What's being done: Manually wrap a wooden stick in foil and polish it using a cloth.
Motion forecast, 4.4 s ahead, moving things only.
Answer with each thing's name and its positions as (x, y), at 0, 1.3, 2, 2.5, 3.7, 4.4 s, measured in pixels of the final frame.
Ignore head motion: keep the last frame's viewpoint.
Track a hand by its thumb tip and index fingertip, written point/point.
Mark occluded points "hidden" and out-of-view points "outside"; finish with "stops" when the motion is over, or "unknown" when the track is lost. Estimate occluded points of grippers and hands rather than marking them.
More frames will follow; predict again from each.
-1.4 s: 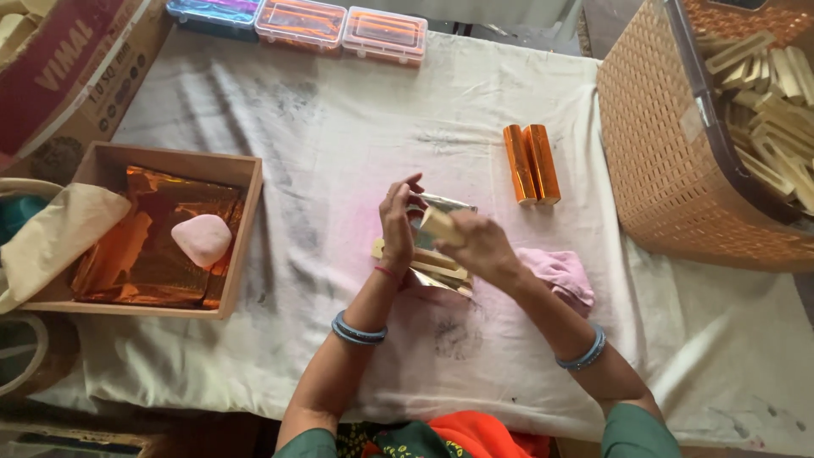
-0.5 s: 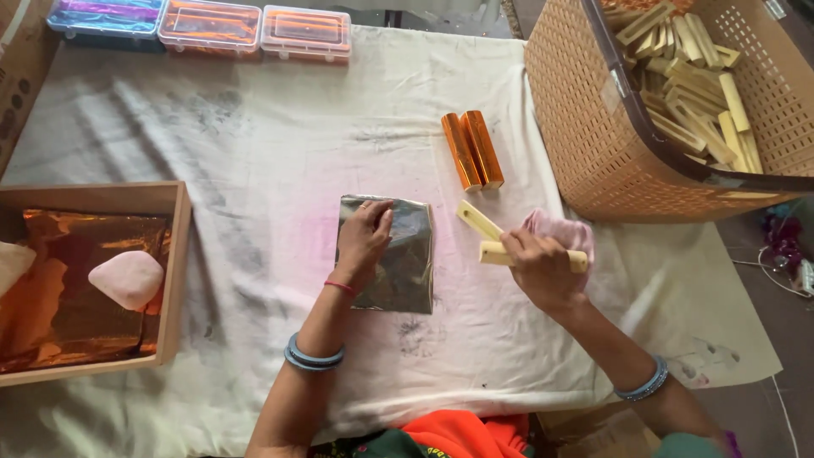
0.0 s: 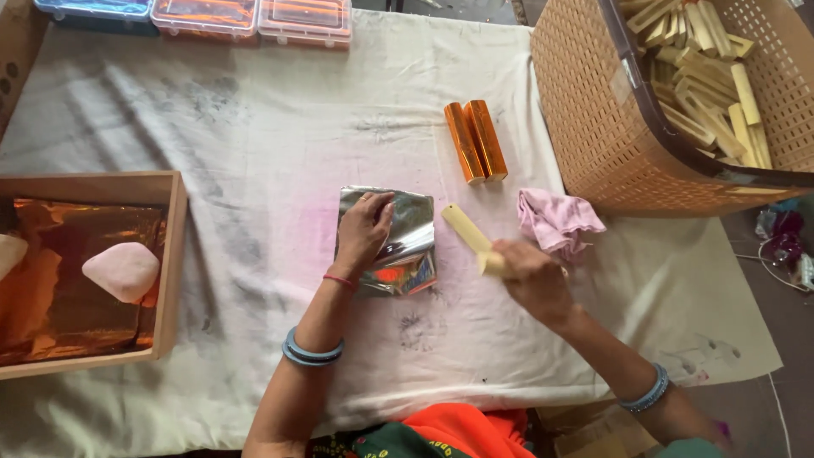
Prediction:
silver and orange foil sheet: (389, 242) (382, 253) (372, 251) (369, 255) (386, 260) (388, 240)
pink cloth: (557, 221) (557, 221) (557, 221) (557, 221) (557, 221) (532, 208)
grooved wooden stick half: (472, 235) (401, 197) (406, 229) (399, 233) (499, 246) (526, 273)
rounded wooden stick half: (506, 266) (423, 212) (439, 238) (411, 222) (508, 243) (536, 267)
left hand: (390, 204)/(393, 194) (409, 213)/(413, 214) (404, 211)/(405, 194) (393, 211)/(401, 186) (391, 219)/(395, 202) (394, 232)/(396, 179)
right hand: (503, 266)/(496, 246) (419, 223)/(427, 197) (421, 227)/(422, 210) (406, 198)/(407, 169) (500, 267)/(501, 221) (536, 211)/(530, 190)

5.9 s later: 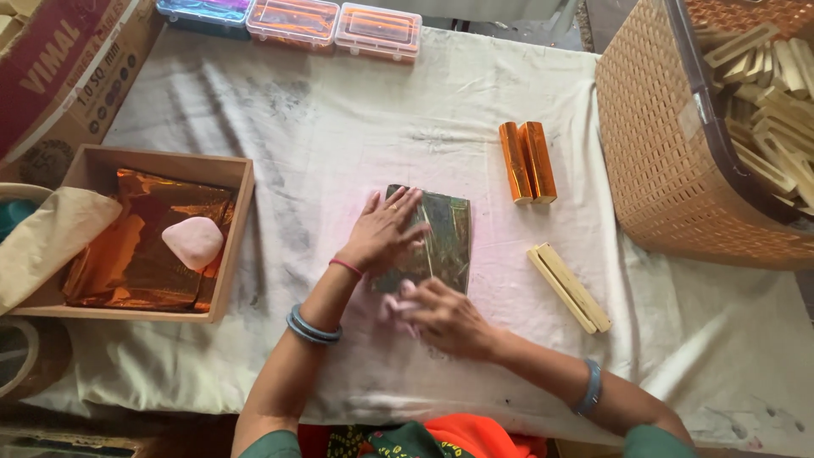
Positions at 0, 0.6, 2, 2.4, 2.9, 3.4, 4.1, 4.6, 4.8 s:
silver and orange foil sheet: (429, 242) (430, 252) (421, 221) (415, 222) (421, 205) (429, 208) (423, 215) stops
pink cloth: (402, 307) (445, 225) (418, 183) (413, 181) (405, 202) (396, 225) (541, 262) (657, 266) (657, 266)
left hand: (427, 233)/(418, 193) (435, 260)/(424, 197) (436, 263)/(432, 221) (402, 148)/(407, 138) (407, 148)/(413, 161) (416, 160)/(415, 176) (435, 214)/(423, 170) (444, 230)/(429, 184) (444, 230)/(424, 191)
right hand: (412, 325)/(398, 312) (448, 236)/(443, 214) (417, 194)/(411, 178) (412, 195)/(400, 175) (413, 203)/(407, 174) (423, 251)/(387, 247) (565, 281)/(526, 272) (570, 276)/(575, 262) (565, 288)/(573, 261)

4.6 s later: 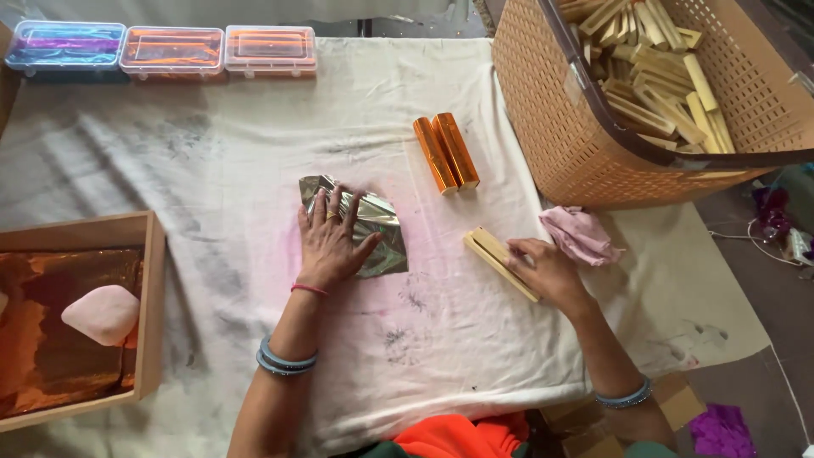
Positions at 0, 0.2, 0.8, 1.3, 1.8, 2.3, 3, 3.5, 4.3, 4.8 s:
rounded wooden stick half: (507, 261) (508, 261) (525, 237) (514, 236) (529, 246) (528, 244) (527, 252) (539, 251) (543, 253) (512, 256)
right hand: (509, 256)/(511, 240) (507, 268)/(509, 240) (518, 249)/(525, 241) (508, 246)/(523, 221) (526, 237)/(524, 228) (520, 244)/(536, 218) (520, 250)/(528, 223) (528, 240)/(537, 222) (533, 244)/(543, 220) (503, 249)/(515, 224)

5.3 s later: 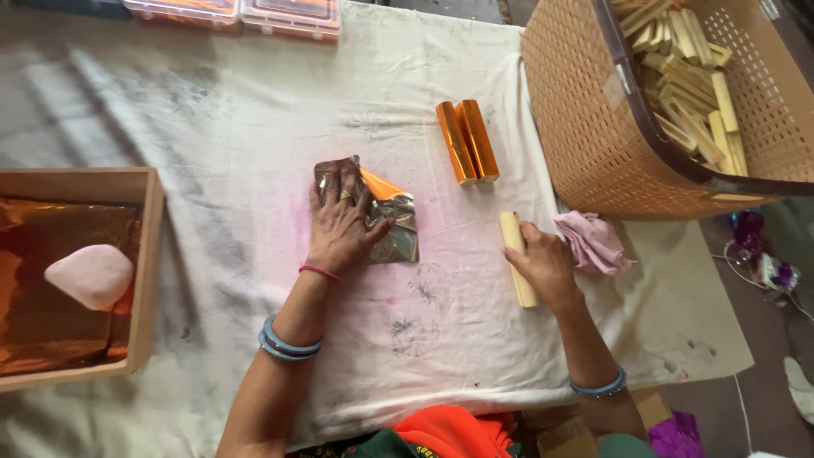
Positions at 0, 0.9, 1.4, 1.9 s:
grooved wooden stick half: (520, 268) (402, 216) (370, 187) (356, 179)
rounded wooden stick half: (518, 256) (403, 207) (373, 175) (359, 169)
left hand: (392, 222)/(366, 180) (357, 229)/(369, 189) (359, 232)/(361, 183) (370, 236)/(359, 185)
right hand: (503, 249)/(522, 221) (387, 211)/(383, 179) (364, 183)/(354, 150) (348, 173)/(333, 145)

